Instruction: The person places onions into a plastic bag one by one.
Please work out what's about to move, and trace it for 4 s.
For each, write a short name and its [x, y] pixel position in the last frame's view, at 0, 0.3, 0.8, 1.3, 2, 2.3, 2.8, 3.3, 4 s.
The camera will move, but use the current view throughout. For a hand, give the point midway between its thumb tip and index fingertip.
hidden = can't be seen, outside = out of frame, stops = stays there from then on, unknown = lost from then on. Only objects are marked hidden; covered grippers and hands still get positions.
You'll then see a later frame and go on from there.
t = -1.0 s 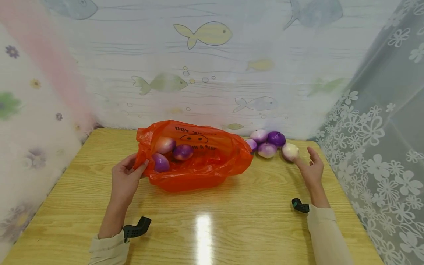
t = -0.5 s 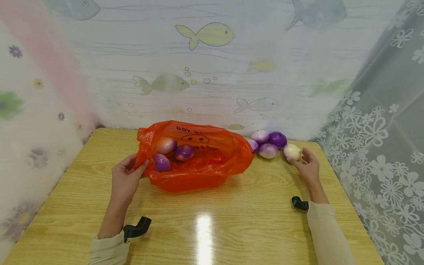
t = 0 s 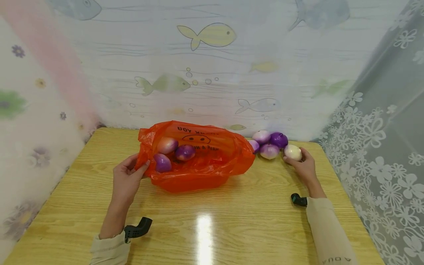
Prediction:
white onion: [293, 153] [293, 153] [291, 154] [288, 156] [277, 159] [269, 162] [248, 168] [230, 161] [218, 145]
right hand: [290, 152] [291, 151] [290, 152] [285, 155] [273, 158] [267, 162] [245, 169] [227, 162] [214, 146]

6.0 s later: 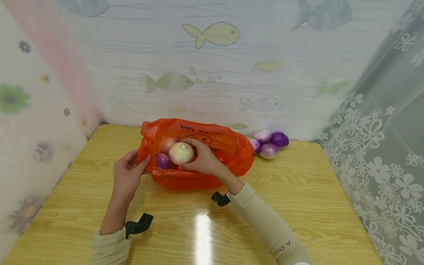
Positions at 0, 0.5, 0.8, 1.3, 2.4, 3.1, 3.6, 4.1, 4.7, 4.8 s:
white onion: [181, 153] [182, 154] [177, 167] hidden hidden hidden hidden hidden hidden hidden
right hand: [178, 154] [179, 154] [180, 153] [182, 153] [256, 145] [269, 149] [272, 146] [268, 148] stops

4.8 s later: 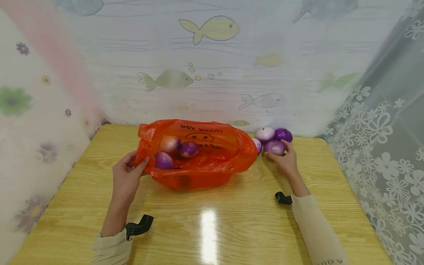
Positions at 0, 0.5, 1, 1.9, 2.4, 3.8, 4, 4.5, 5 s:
purple onion with a pale end: [274, 149] [277, 152] [276, 154] [271, 159] [245, 159] [206, 145] [205, 145] [204, 142] [205, 141]
right hand: [273, 147] [275, 150] [273, 152] [268, 158] [242, 158] [203, 143] stops

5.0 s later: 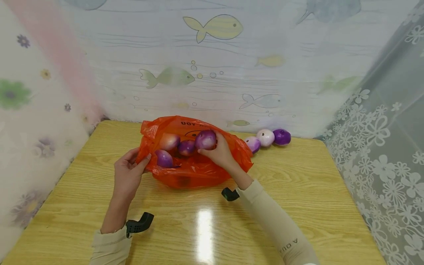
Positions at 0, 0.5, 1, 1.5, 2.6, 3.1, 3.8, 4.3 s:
purple onion with a pale end: [206, 140] [206, 142] [208, 153] stops
left hand: [148, 151] [149, 152] [149, 152] [148, 152] [147, 161] stops
right hand: [203, 139] [206, 140] [205, 142] [207, 141] [259, 147] [254, 150] [255, 148] [251, 145]

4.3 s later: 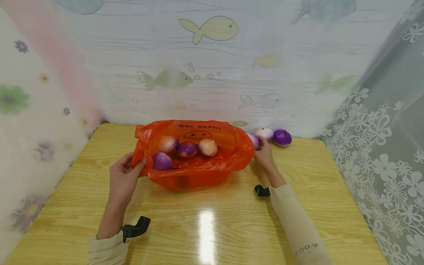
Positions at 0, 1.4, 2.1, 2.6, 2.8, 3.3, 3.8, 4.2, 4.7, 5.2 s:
lilac and white onion: [251, 141] [266, 150] [268, 156] [266, 157] [264, 157] [262, 153] [249, 152] [222, 151] [197, 145] [184, 147]
right hand: [251, 143] [267, 149] [268, 154] [265, 155] [264, 155] [262, 152] [251, 151] [225, 150] [199, 143] [185, 145]

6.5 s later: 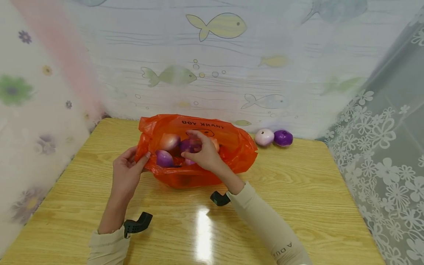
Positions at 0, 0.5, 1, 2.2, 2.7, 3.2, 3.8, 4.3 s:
right hand: [183, 143] [192, 136] [230, 132] [272, 143] [268, 140] [264, 134] [261, 132] [260, 135]

